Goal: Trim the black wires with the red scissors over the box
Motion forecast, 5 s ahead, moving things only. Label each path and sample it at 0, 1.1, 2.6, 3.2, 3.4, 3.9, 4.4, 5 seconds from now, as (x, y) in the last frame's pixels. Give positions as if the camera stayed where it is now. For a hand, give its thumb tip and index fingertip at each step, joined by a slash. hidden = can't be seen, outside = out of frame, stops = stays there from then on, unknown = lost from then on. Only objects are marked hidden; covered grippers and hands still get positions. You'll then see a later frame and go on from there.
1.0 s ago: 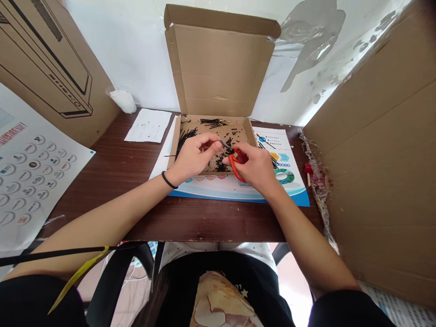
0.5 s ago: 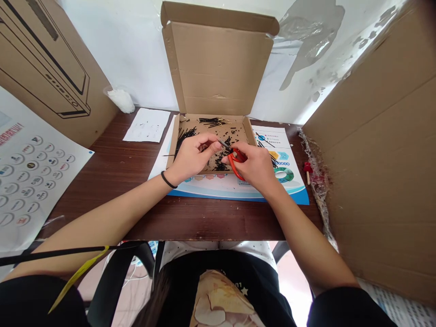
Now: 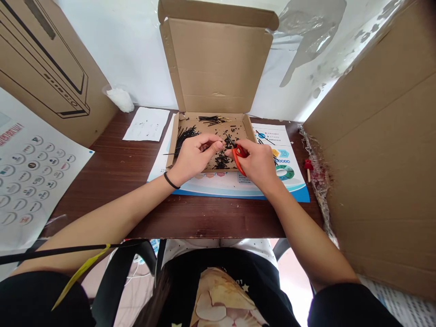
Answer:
left hand: (228, 143)/(223, 145) (226, 142)/(222, 145) (227, 144)/(224, 147) (227, 142)/(225, 146) (227, 142)/(226, 147) (228, 144)/(226, 149) (222, 136)/(223, 145) (220, 134)/(220, 146)

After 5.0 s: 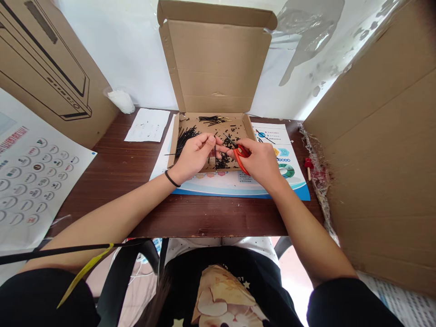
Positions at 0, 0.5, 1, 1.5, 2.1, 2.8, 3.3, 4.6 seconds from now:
red-handled scissors: (238, 153) (238, 152) (234, 154) (234, 155) (234, 153) (240, 151) (238, 153) (265, 133)
short black wire: (215, 148) (210, 140) (211, 142) (210, 145) (218, 142) hidden hidden hidden
left hand: (220, 134)/(220, 146) (223, 138)/(221, 143) (225, 142)/(220, 144) (226, 144)/(221, 145) (219, 135)/(217, 139) (198, 119)/(202, 131) (211, 154)/(206, 152) (213, 137)/(213, 144)
right hand: (228, 151)/(235, 153) (226, 149)/(234, 151) (224, 153)/(233, 155) (225, 153)/(233, 157) (216, 155)/(222, 144) (223, 160)/(229, 150) (220, 159)/(227, 150) (251, 126)/(253, 124)

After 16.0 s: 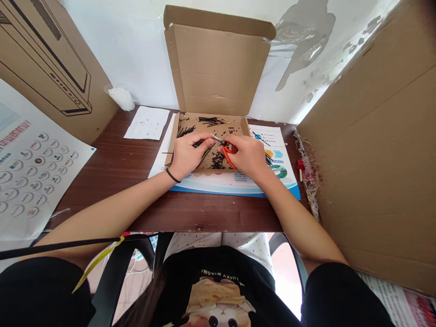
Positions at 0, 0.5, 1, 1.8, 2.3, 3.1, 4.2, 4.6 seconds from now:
left hand: (213, 139)/(216, 140) (214, 140)/(216, 140) (215, 135)/(214, 136) (221, 134)/(218, 134) (214, 139)/(214, 140) (216, 144)/(214, 142) stops
right hand: (218, 148)/(223, 144) (218, 148)/(223, 145) (221, 140)/(226, 143) (211, 150)/(214, 146) (207, 157)/(211, 152) (205, 160)/(211, 157) (219, 152)/(223, 148) (219, 152)/(224, 148)

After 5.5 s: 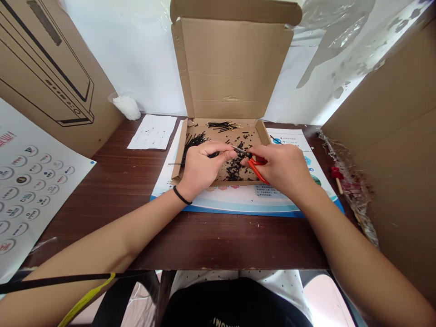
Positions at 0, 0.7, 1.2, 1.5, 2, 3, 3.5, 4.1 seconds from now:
red-handled scissors: (253, 163) (253, 159) (251, 163) (252, 162) (252, 164) (251, 163) (251, 162) (286, 151)
short black wire: (221, 153) (230, 146) (231, 150) (231, 151) (222, 148) (221, 149) (233, 149) hidden
left hand: (239, 151)/(236, 151) (233, 142)/(231, 147) (237, 146)/(233, 148) (235, 143)/(236, 149) (237, 145)/(236, 149) (234, 146)/(233, 148) (237, 143)/(235, 147) (220, 161)/(216, 164)
right hand: (244, 158)/(251, 161) (229, 157)/(231, 152) (228, 161)/(233, 161) (229, 161)/(233, 161) (242, 156)/(243, 153) (238, 159)/(241, 159) (235, 163)/(235, 150) (283, 146)/(281, 145)

